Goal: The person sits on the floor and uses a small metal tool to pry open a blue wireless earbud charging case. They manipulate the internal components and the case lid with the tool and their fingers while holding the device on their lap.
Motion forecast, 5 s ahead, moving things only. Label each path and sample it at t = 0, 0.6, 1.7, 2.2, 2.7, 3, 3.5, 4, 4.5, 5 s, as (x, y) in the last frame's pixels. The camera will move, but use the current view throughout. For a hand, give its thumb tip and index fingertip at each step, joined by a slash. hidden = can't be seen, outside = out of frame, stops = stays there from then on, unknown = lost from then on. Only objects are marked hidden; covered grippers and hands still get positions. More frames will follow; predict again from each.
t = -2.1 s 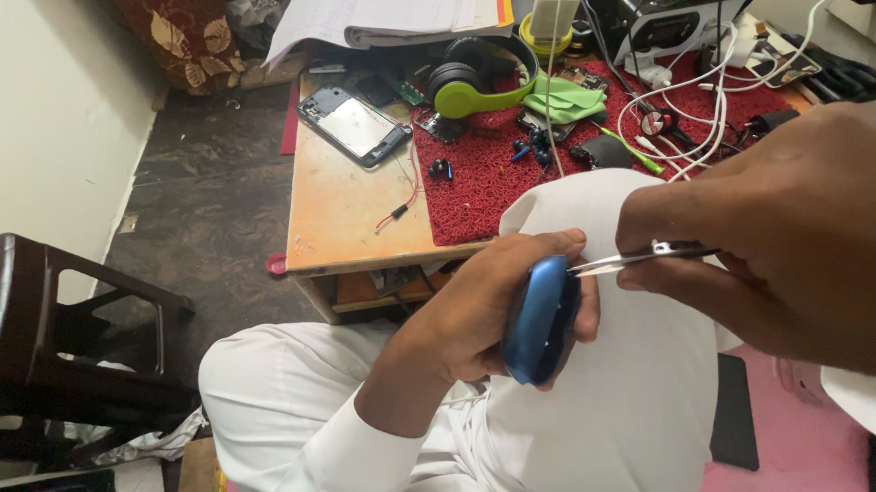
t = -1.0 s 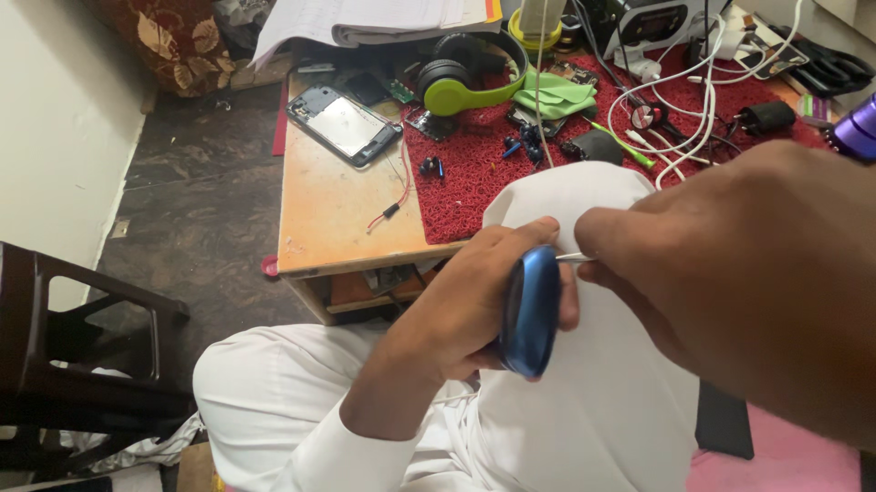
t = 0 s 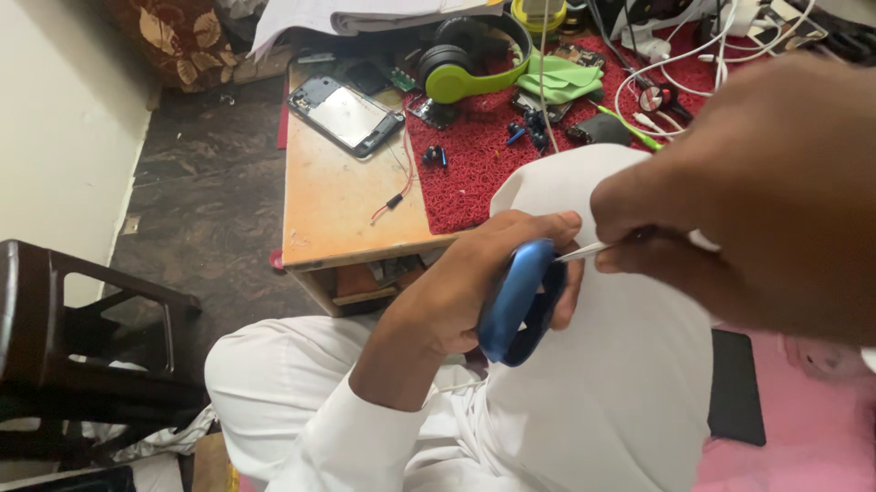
blue earbud charging case: (521, 302) (534, 298) (542, 266) (543, 212) (570, 235) (597, 223) (569, 230) (583, 227) (577, 237) (577, 233)
metal tweezers: (594, 249) (608, 240) (603, 206) (591, 236) (582, 261) (577, 274) (579, 278) (581, 283) (580, 280) (575, 278)
left hand: (567, 218)/(572, 290) (570, 204)/(574, 285) (531, 169)/(583, 238) (529, 198)/(528, 143) (614, 222)/(587, 185) (586, 175)/(560, 178) (534, 180)/(552, 224) (549, 196)/(558, 156) (542, 203)/(546, 179) (536, 204)/(556, 168)
right hand: (620, 273)/(630, 250) (632, 268)/(646, 249) (594, 238)/(606, 207) (591, 211)/(590, 194) (601, 240)/(587, 232) (590, 290)/(586, 298) (594, 298)/(575, 297) (595, 306)/(568, 296) (587, 297)/(576, 307) (588, 301)/(587, 310)

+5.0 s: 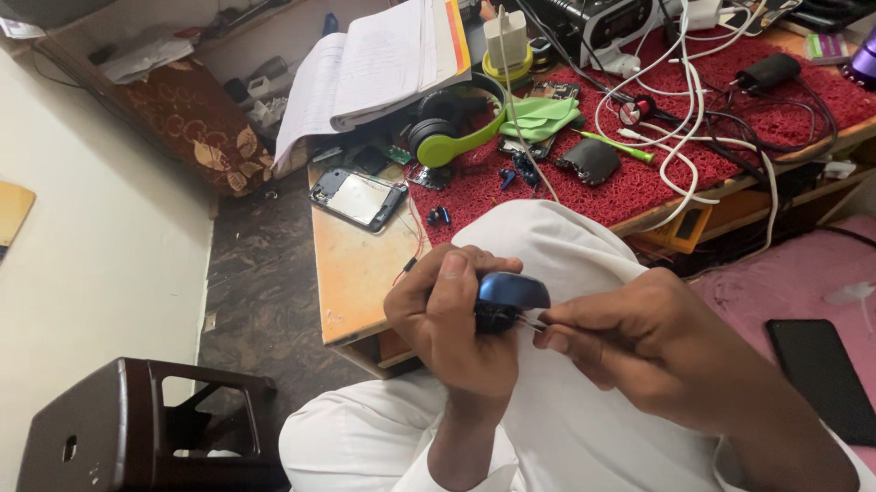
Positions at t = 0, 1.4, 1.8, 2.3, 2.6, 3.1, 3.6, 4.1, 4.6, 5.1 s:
blue earbud charging case: (504, 299) (523, 291) (524, 286) (532, 287) (502, 277) (515, 272) (525, 269) (526, 274) (528, 282) (531, 288)
metal tweezers: (542, 325) (557, 315) (553, 313) (564, 324) (616, 368) (559, 305) (553, 299) (548, 299) (572, 300) (581, 306)
left hand: (467, 278)/(465, 251) (481, 264)/(521, 259) (461, 247)/(519, 250) (471, 243)/(531, 250) (456, 244)/(488, 224) (440, 234)/(512, 236) (478, 223)/(522, 237) (474, 241)/(515, 236) (491, 253)/(508, 251) (505, 269)/(505, 281)
right hand: (556, 347)/(561, 354) (573, 343)/(561, 329) (576, 344)/(562, 329) (575, 364)/(581, 345) (604, 381)/(599, 355) (578, 345)/(593, 330) (570, 337)/(591, 334) (571, 333)/(595, 337) (561, 328)/(593, 308) (544, 323)/(586, 301)

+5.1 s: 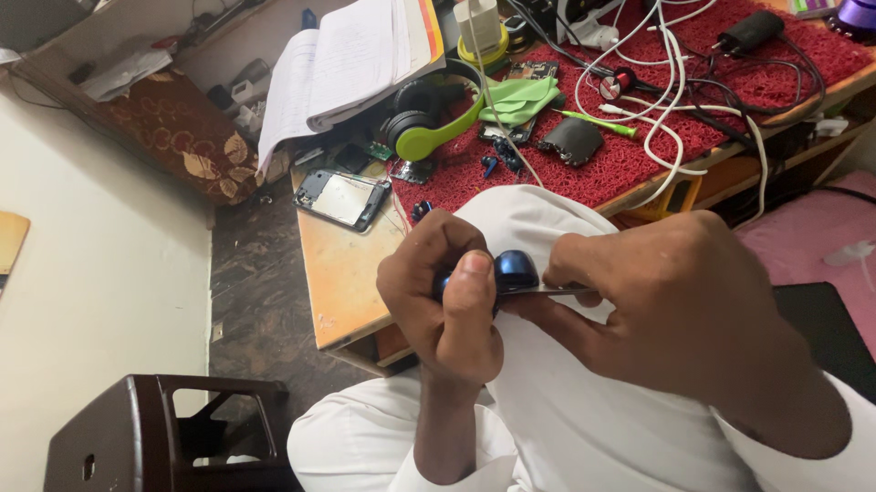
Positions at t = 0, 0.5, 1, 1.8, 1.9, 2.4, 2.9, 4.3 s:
blue earbud charging case: (504, 275) (511, 281) (497, 287) (483, 283) (483, 282) (481, 268) (485, 287) (471, 291)
metal tweezers: (558, 290) (553, 293) (564, 318) (551, 307) (550, 307) (556, 295) (564, 328) (553, 290)
left hand: (473, 258)/(479, 270) (484, 273)/(486, 278) (452, 280)/(464, 261) (421, 252)/(459, 257) (419, 248)/(459, 255) (416, 223)/(450, 255) (414, 251)/(465, 260) (386, 298)/(455, 268)
right hand: (522, 310)/(564, 284) (509, 308)/(572, 295) (510, 316)/(562, 313) (493, 295)/(488, 242) (494, 295)/(492, 242) (495, 288)/(495, 222) (495, 315)/(507, 252) (509, 322)/(505, 263)

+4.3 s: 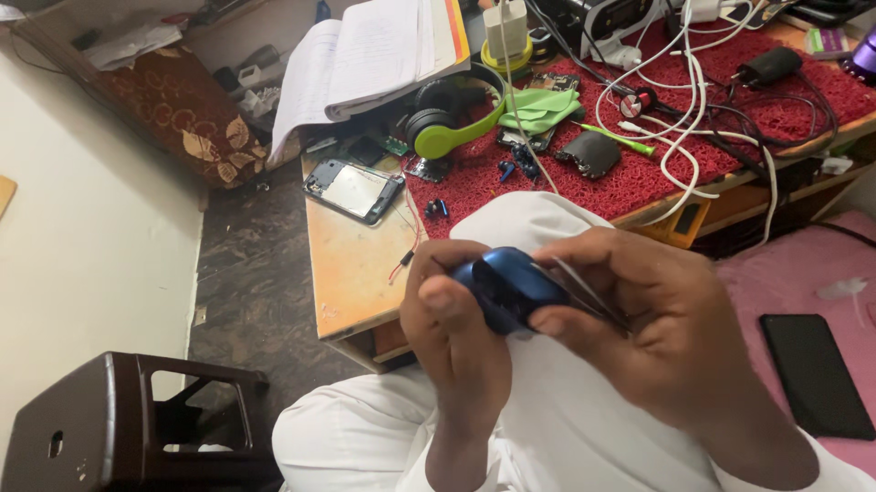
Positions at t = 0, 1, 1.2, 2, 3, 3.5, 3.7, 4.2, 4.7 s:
blue earbud charging case: (506, 288) (564, 348) (559, 345) (568, 345) (559, 323) (553, 321) (559, 321) (565, 320) (565, 324)
metal tweezers: (589, 294) (650, 299) (693, 313) (619, 353) (588, 332) (591, 333) (591, 328) stops
left hand: (430, 287)/(486, 266) (577, 417)/(539, 316) (573, 408)/(541, 313) (588, 402)/(560, 314) (581, 363)/(544, 284) (579, 365)/(535, 280) (584, 365)/(544, 285) (586, 364)/(550, 285) (585, 371)/(554, 292)
right hand: (542, 323)/(541, 265) (621, 324)/(587, 282) (674, 345)/(677, 296) (626, 367)/(625, 326) (613, 349)/(623, 314) (641, 349)/(618, 310) (652, 354)/(615, 314) (671, 366)/(616, 314) (640, 349)/(621, 317)

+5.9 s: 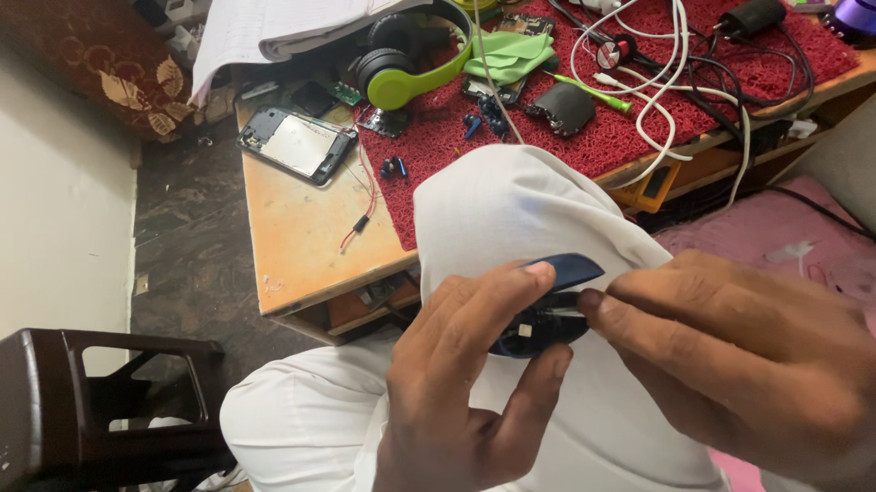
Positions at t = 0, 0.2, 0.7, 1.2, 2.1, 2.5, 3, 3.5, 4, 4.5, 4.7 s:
metal tweezers: (569, 313) (572, 313) (564, 318) (560, 318) (553, 314) (557, 316) (587, 319) (648, 324) (680, 390) (672, 334) (680, 336)
left hand: (561, 352)/(533, 268) (564, 352)/(533, 271) (559, 351)/(538, 275) (549, 349)/(538, 277) (540, 336)/(533, 274) (541, 339)/(532, 267) (537, 340)/(517, 257) (542, 354)/(486, 258) (546, 335)/(508, 238) (548, 359)/(456, 228) (553, 354)/(477, 231)
right hand: (597, 322)/(601, 294) (597, 322)/(600, 295) (584, 322)/(598, 307) (578, 328)/(578, 305) (575, 320)/(573, 309) (578, 325)/(582, 310) (585, 331)/(595, 306) (569, 307)/(569, 260) (568, 319)/(586, 268) (584, 296)/(571, 249) (588, 335)/(584, 239)

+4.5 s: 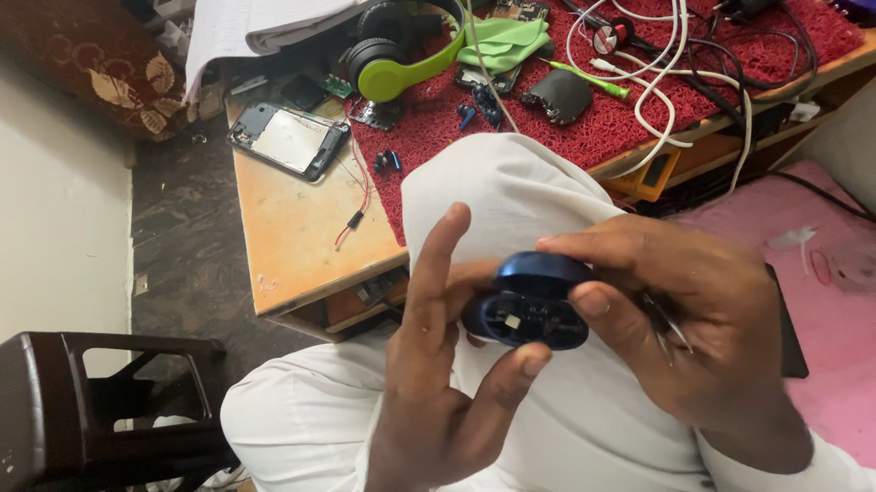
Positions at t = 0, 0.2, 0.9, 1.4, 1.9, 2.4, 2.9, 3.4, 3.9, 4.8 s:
blue earbud charging case: (531, 302) (532, 300) (528, 311) (539, 329) (534, 333) (531, 327) (537, 332) (542, 347) (543, 338) (550, 354)
metal tweezers: (665, 325) (673, 327) (675, 339) (658, 297) (660, 260) (620, 230) (635, 291) (649, 331) (637, 303) (639, 298)
left hand: (540, 354)/(445, 223) (546, 349)/(466, 225) (547, 357)/(484, 253) (554, 382)/(481, 266) (551, 391)/(474, 276) (545, 390)/(471, 278) (549, 400)/(467, 278) (559, 398)/(502, 301) (559, 398)/(477, 280) (564, 414)/(474, 282)
right hand: (576, 289)/(562, 242) (581, 328)/(575, 231) (583, 317)/(594, 215) (593, 234)/(591, 200) (585, 178)/(595, 158) (544, 163)/(563, 139) (607, 399)/(561, 270) (588, 393)/(575, 315) (599, 337)/(586, 224) (632, 343)/(591, 289)

